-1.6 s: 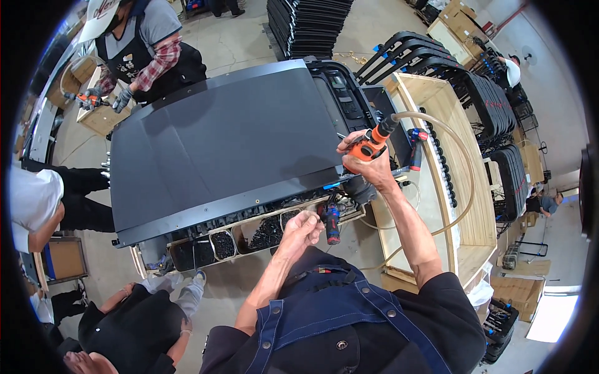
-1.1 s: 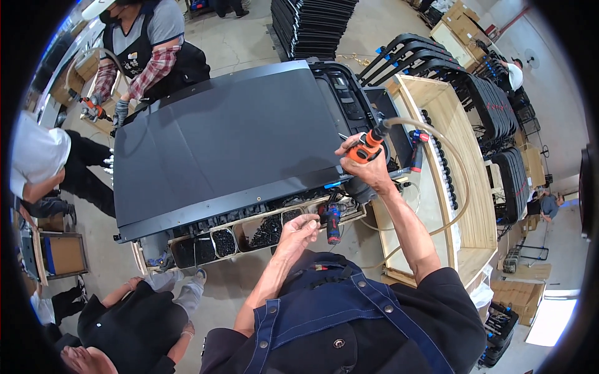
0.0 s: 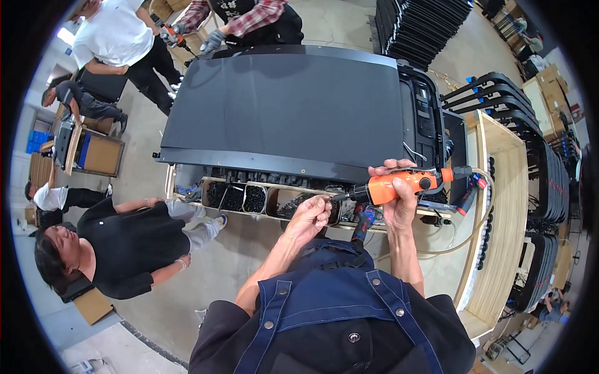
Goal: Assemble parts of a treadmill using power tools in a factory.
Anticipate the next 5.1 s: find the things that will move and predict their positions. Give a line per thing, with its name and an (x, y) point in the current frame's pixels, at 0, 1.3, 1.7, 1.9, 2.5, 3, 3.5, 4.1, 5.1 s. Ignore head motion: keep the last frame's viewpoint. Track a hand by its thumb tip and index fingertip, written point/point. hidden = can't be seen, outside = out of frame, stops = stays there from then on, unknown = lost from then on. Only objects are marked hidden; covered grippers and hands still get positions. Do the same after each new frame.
orange pneumatic screwdriver: (398, 186) (311, 145) (318, 153) (317, 153) (327, 155) (310, 160) (314, 146) (276, 155) (205, 139)
handful of small screws: (328, 201) (293, 206) (286, 194) (282, 196) (270, 195) (273, 189) (273, 183) (250, 182) (235, 192)
left hand: (320, 200)/(327, 199) (296, 198)/(297, 203) (282, 193)/(291, 201) (277, 193)/(288, 196) (263, 192)/(272, 195) (268, 186)/(278, 191) (266, 181)/(275, 181) (243, 179)/(252, 178) (227, 193)/(236, 189)
right hand: (396, 181)/(400, 161) (286, 158)/(287, 141) (292, 161)/(294, 144) (292, 161)/(296, 145) (304, 155)/(316, 135) (291, 170)/(288, 155) (294, 156)/(298, 133) (266, 153)/(277, 131) (195, 160)/(192, 151)

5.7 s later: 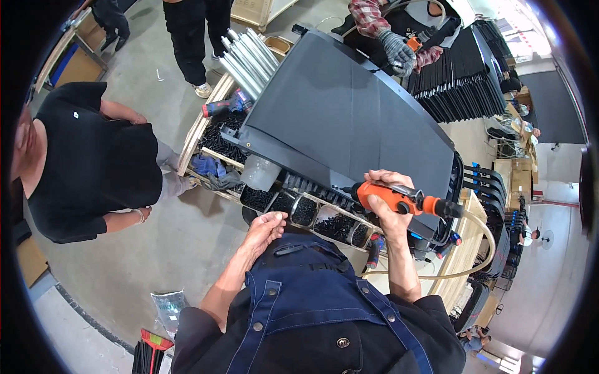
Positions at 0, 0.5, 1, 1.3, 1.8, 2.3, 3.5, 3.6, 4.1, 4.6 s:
orange pneumatic screwdriver: (393, 198) (381, 204) (369, 201) (372, 197) (373, 195) (397, 213) (269, 108) (268, 104) (266, 98) (247, 100)
handful of small screws: (283, 218) (293, 215) (311, 209) (310, 212) (313, 208) (316, 204) hidden hidden hidden hidden
left hand: (278, 215)/(284, 216) (290, 211)/(295, 214) (309, 205)/(313, 210) (310, 210)/(315, 214) (291, 206)/(296, 204) (312, 201)/(313, 206) (243, 147)/(257, 155) (222, 128)/(232, 131) (274, 98)/(256, 91) (260, 98)/(243, 92)
right hand: (369, 199)/(384, 179) (358, 199)/(375, 185) (345, 194)/(355, 183) (345, 190)/(354, 183) (350, 200)/(358, 181) (393, 209)/(397, 195) (240, 126)/(248, 100) (239, 125)/(243, 101) (239, 120)/(241, 105) (229, 128)/(232, 108)

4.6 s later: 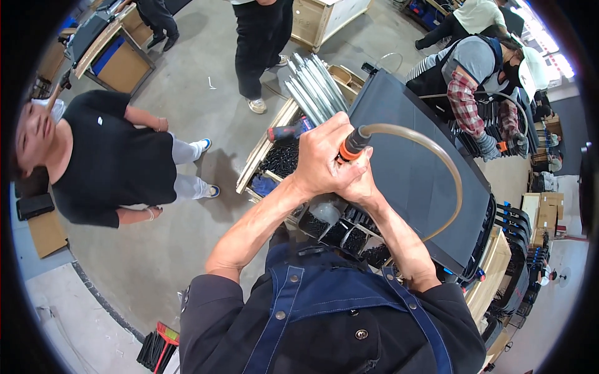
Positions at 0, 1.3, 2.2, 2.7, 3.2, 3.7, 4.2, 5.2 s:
orange pneumatic screwdriver: (347, 152) (355, 177) (396, 309) (411, 298) (415, 309) (411, 320) (407, 324) hidden
left hand: (365, 158)/(351, 149) (326, 161)/(317, 159) (301, 157)/(309, 168) (348, 234)/(352, 240) (357, 204)/(366, 213) (391, 223)/(397, 227) (409, 231)/(412, 237) (359, 284)/(358, 287)
right hand: (323, 171)/(327, 153) (336, 188)/(335, 166) (387, 303)/(395, 300) (400, 298)/(407, 293) (405, 309)/(410, 305) (402, 319)/(406, 315) (398, 321)/(403, 319) (429, 285)/(435, 282)

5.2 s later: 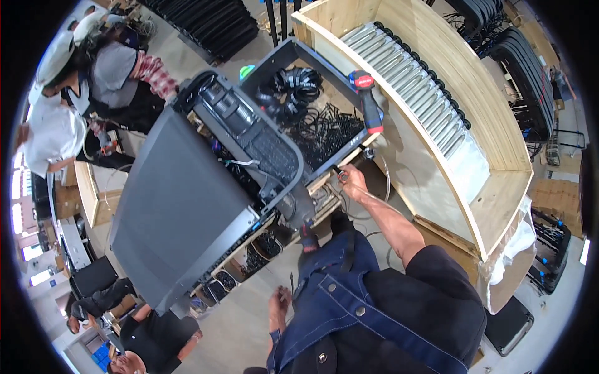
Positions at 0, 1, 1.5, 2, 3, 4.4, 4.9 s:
steel roller with black pulley: hidden (479, 145) (442, 156) (449, 154) (288, 252) (291, 232) (278, 235)
black rubber drive belt: hidden hidden hidden hidden (305, 135) (287, 206) (275, 183)
left hand: (277, 285)/(281, 286) (302, 249)/(305, 252) (333, 270)/(329, 273) (381, 212)/(378, 211) (305, 251)/(298, 243) (305, 205)/(285, 193) (258, 202)/(266, 181)
right hand: (340, 183)/(341, 169) (440, 148)/(429, 141) (417, 183)/(419, 185) (447, 148)/(444, 147) (300, 139)/(305, 135) (302, 206)/(298, 200) (287, 200)/(278, 169)

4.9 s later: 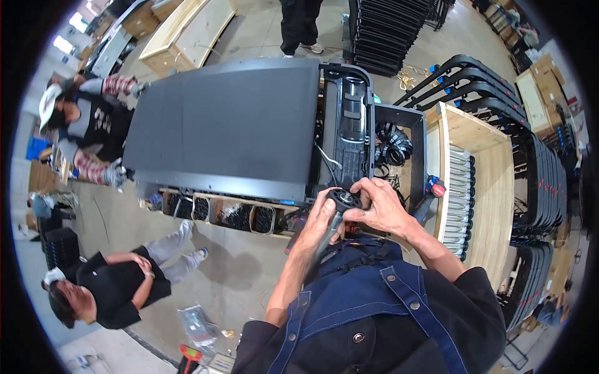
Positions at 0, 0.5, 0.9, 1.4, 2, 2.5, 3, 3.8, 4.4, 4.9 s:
steel roller with black pulley: (328, 234) (301, 67) (295, 46) (301, 51) (304, 118) (318, 118) (330, 108) (324, 128) hidden hidden
black rubber drive belt: (349, 198) (367, 80) (352, 61) (309, 60) hidden hidden hidden hidden hidden hidden
left hand: (330, 198)/(339, 189) (357, 80)/(344, 70) (291, 72)/(288, 69) (280, 105)/(274, 97) (299, 204)/(293, 205) (306, 212)/(304, 213) (316, 203)/(309, 203) (299, 206)/(292, 205) (261, 215)/(277, 211) (282, 191)/(291, 196)
right hand: (347, 217)/(357, 192) (355, 78)/(359, 74) (342, 41)/(346, 53) (277, 44)/(293, 65) (296, 49)/(304, 60) (326, 61)/(334, 69) (335, 62)/(340, 72) (333, 64)/(336, 71) (325, 178)/(327, 166) (315, 172)/(333, 163)

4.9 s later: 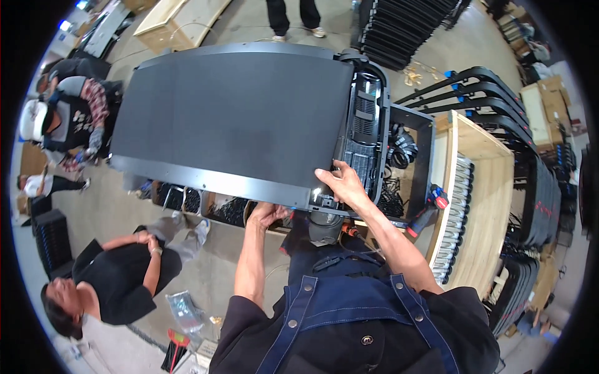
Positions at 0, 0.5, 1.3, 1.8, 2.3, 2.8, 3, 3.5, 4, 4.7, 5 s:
black bolt: hidden hidden hidden hidden (367, 202) (370, 206) (344, 202) (329, 196) (332, 201) hidden hidden
blue and red cordless drill with long bit: (430, 207) (430, 207) (430, 207) (430, 207) (430, 207) (430, 207) (430, 207) (430, 207) (430, 207) (429, 242) (391, 252)
left hand: (282, 186)/(291, 191) (277, 186)/(298, 195) (317, 190)/(324, 181) (312, 192)/(321, 180) (316, 190)/(324, 178) (318, 194)/(333, 195) (317, 193)/(327, 194) (309, 197)/(318, 195) (318, 198)/(317, 191) (312, 202)/(313, 197) (312, 201)/(313, 196)
right hand: (322, 173)/(340, 162) (318, 167)/(344, 150) (377, 205)/(379, 204) (357, 206)/(355, 207) (369, 205)/(370, 204) (371, 211)/(369, 212) (352, 208)/(351, 206) (338, 208)/(338, 206) (336, 210)/(337, 207) (418, 240)/(426, 234) (382, 264)/(388, 249)

